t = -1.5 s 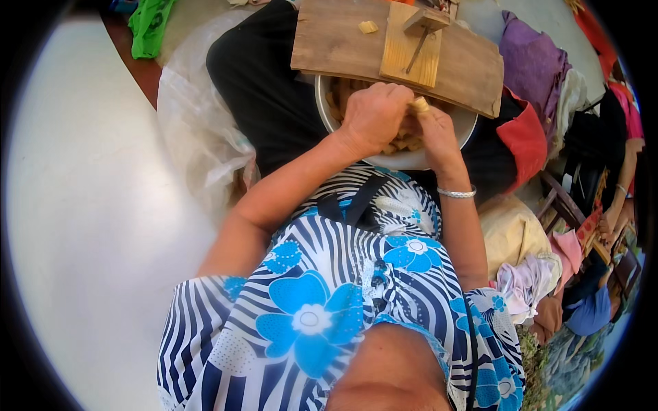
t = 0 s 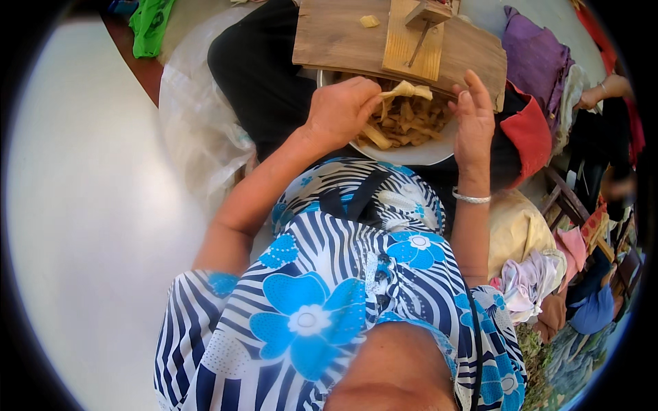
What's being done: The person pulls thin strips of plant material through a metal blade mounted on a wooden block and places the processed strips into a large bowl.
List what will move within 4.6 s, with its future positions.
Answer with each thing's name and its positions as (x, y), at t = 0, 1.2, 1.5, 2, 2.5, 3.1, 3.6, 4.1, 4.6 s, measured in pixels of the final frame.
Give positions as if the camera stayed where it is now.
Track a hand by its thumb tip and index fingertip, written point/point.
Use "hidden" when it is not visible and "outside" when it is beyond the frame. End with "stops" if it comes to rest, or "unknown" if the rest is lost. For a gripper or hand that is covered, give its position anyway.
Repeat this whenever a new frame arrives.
long pale yellow strip: (403, 91) (397, 88) (395, 112) (439, 78) (422, 101) (425, 98) (416, 93) (414, 51) (414, 71)
left hand: (379, 99)/(376, 96) (414, 74)/(411, 87) (409, 75)/(404, 88) (437, 96)/(439, 97) (406, 101)/(419, 91) (407, 101)/(411, 110) (413, 96)/(412, 90) (396, 47)/(397, 48) (414, 72)/(413, 77)
right hand: (463, 90)/(459, 76) (423, 70)/(424, 63) (404, 119)/(407, 130) (438, 85)/(435, 63) (420, 97)/(406, 99) (447, 85)/(443, 84) (433, 92)/(423, 87) (440, 55)/(436, 54) (423, 65)/(426, 63)

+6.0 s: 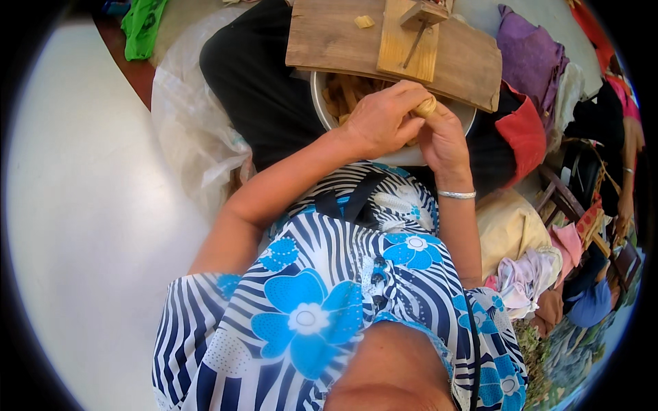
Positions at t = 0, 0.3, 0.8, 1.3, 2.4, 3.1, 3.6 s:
long pale yellow strip: (425, 107) (428, 96) (424, 102) (414, 55) (468, 119) (427, 105) (435, 93)
left hand: (425, 118)/(427, 103) (424, 94)/(418, 92) (406, 102)/(407, 96) (395, 49)/(396, 51) (428, 92)/(434, 105) (410, 109)/(417, 98) (425, 96)/(421, 98)
right hand: (424, 102)/(411, 95) (435, 98)/(433, 92) (438, 90)/(435, 76) (443, 63)/(439, 58) (466, 115)/(431, 100) (423, 102)/(411, 105) (443, 96)/(441, 88)

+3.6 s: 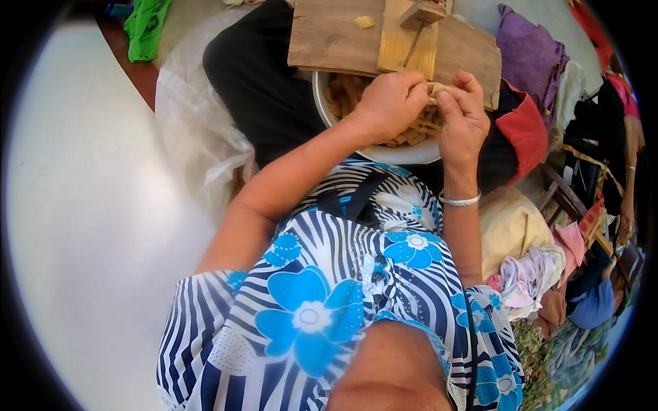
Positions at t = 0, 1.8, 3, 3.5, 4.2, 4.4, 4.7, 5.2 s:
long pale yellow strip: (434, 92) (414, 75) (410, 138) (433, 85) (420, 99) (430, 90) (408, 94) (421, 101)
left hand: (425, 96)/(420, 97) (400, 67)/(400, 77) (421, 88)/(414, 101) (424, 104)/(427, 105) (422, 110)/(423, 93) (418, 92)/(414, 83) (388, 98)/(385, 91) (406, 97)/(407, 97)
right hand: (442, 95)/(440, 87) (442, 77)/(437, 70) (402, 155)/(390, 160) (437, 85)/(433, 83) (416, 99)/(408, 91) (431, 97)/(428, 89) (433, 102)/(432, 88) (435, 99)/(429, 100)

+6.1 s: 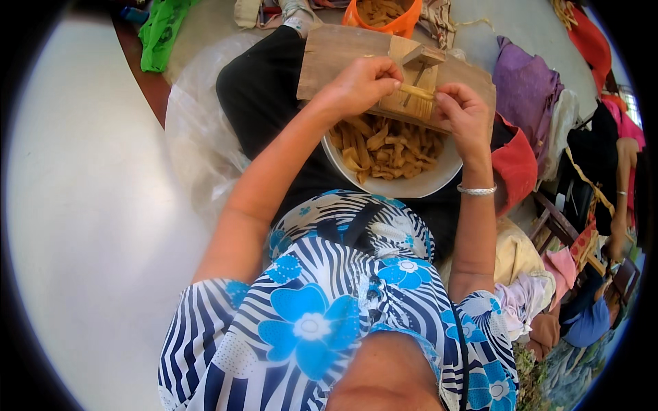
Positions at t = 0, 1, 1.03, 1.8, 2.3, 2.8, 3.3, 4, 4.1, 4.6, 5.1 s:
long pale yellow strip: (415, 91) (470, 154) (475, 144) (418, 140) (429, 121) (414, 124) (414, 91) (417, 121) (420, 127) (494, 149) (428, 117)
small knotted yellow strip piece: hidden hidden hidden hidden hidden (428, 127) hidden hidden hidden hidden (439, 98)
left hand: (397, 86)/(397, 85) (442, 116)/(446, 128) (447, 121)/(452, 127) (401, 142)/(413, 132) (425, 123)/(413, 126) (402, 128)/(399, 121) (395, 92)/(397, 86) (420, 113)/(417, 124) (411, 122)/(404, 134) (464, 116)/(475, 127) (419, 129)/(424, 120)
right hand: (439, 94)/(436, 93) (468, 136)/(428, 115) (470, 128)/(441, 106) (416, 137)/(398, 131) (429, 128)/(425, 120) (452, 114)/(457, 95) (438, 94)/(435, 94) (421, 101)/(425, 103) (433, 100)/(437, 107) (499, 130)/(459, 91) (436, 114)/(439, 122)

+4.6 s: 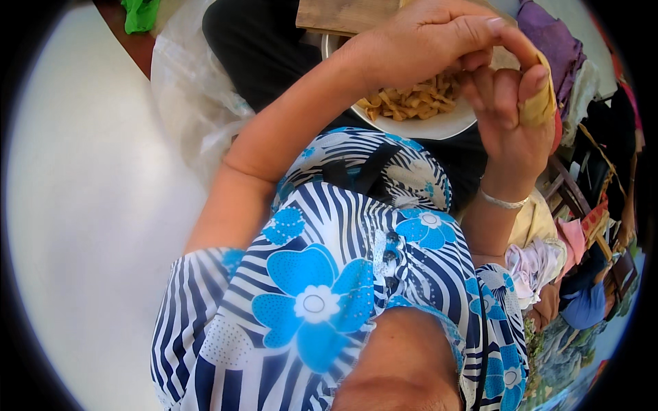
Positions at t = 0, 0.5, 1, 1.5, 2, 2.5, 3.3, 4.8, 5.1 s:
long pale yellow strip: (539, 92) (451, 52) (442, 71) (446, 58) (439, 58) (440, 19) hidden hidden hidden
long pale yellow strip: hidden hidden hidden hidden hidden hidden hidden (414, 92) (446, 104)
left hand: (506, 48)/(515, 64) (440, 64)/(445, 56) (435, 77)/(443, 59) (430, 54)/(431, 63) (418, 54)/(418, 48) (416, 8)/(418, 11) (386, 15)/(393, 17) (412, 104)/(412, 98) (421, 111)/(412, 102)
right hand: (545, 72)/(497, 21) (460, 50)/(463, 60) (445, 66)/(427, 57) (467, 51)/(462, 46) (454, 65)/(448, 76) (473, 36)/(469, 45) (398, 111)/(404, 106) (427, 87)/(437, 76) (456, 80)/(458, 88)

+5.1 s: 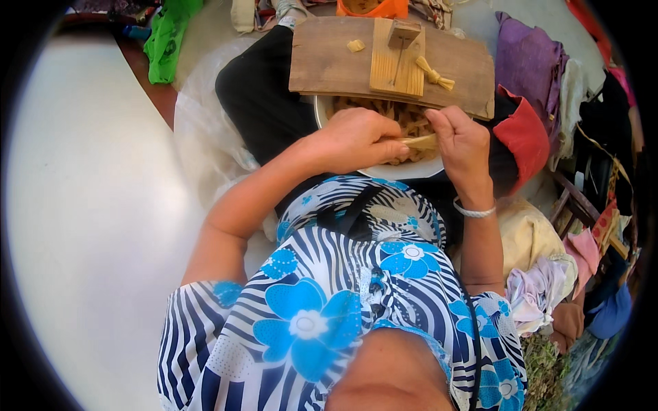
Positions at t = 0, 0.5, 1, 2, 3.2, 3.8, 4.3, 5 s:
long pale yellow strip: (419, 143) (453, 100) (425, 110) (400, 109) (401, 84) (482, 265) (445, 94) (431, 109)
left hand: (397, 153)/(390, 146) (434, 113)/(447, 107) (401, 113)/(410, 105) (374, 112)/(375, 103) (390, 83)/(389, 92) (441, 193)/(462, 183) (428, 104)/(440, 98) (413, 114)/(411, 112)
right hand: (424, 118)/(429, 125) (445, 89)/(432, 72) (417, 107)/(411, 115) (435, 106)/(448, 80) (412, 80)/(412, 70) (507, 336)/(461, 355) (445, 85)/(439, 67) (431, 111)/(425, 115)

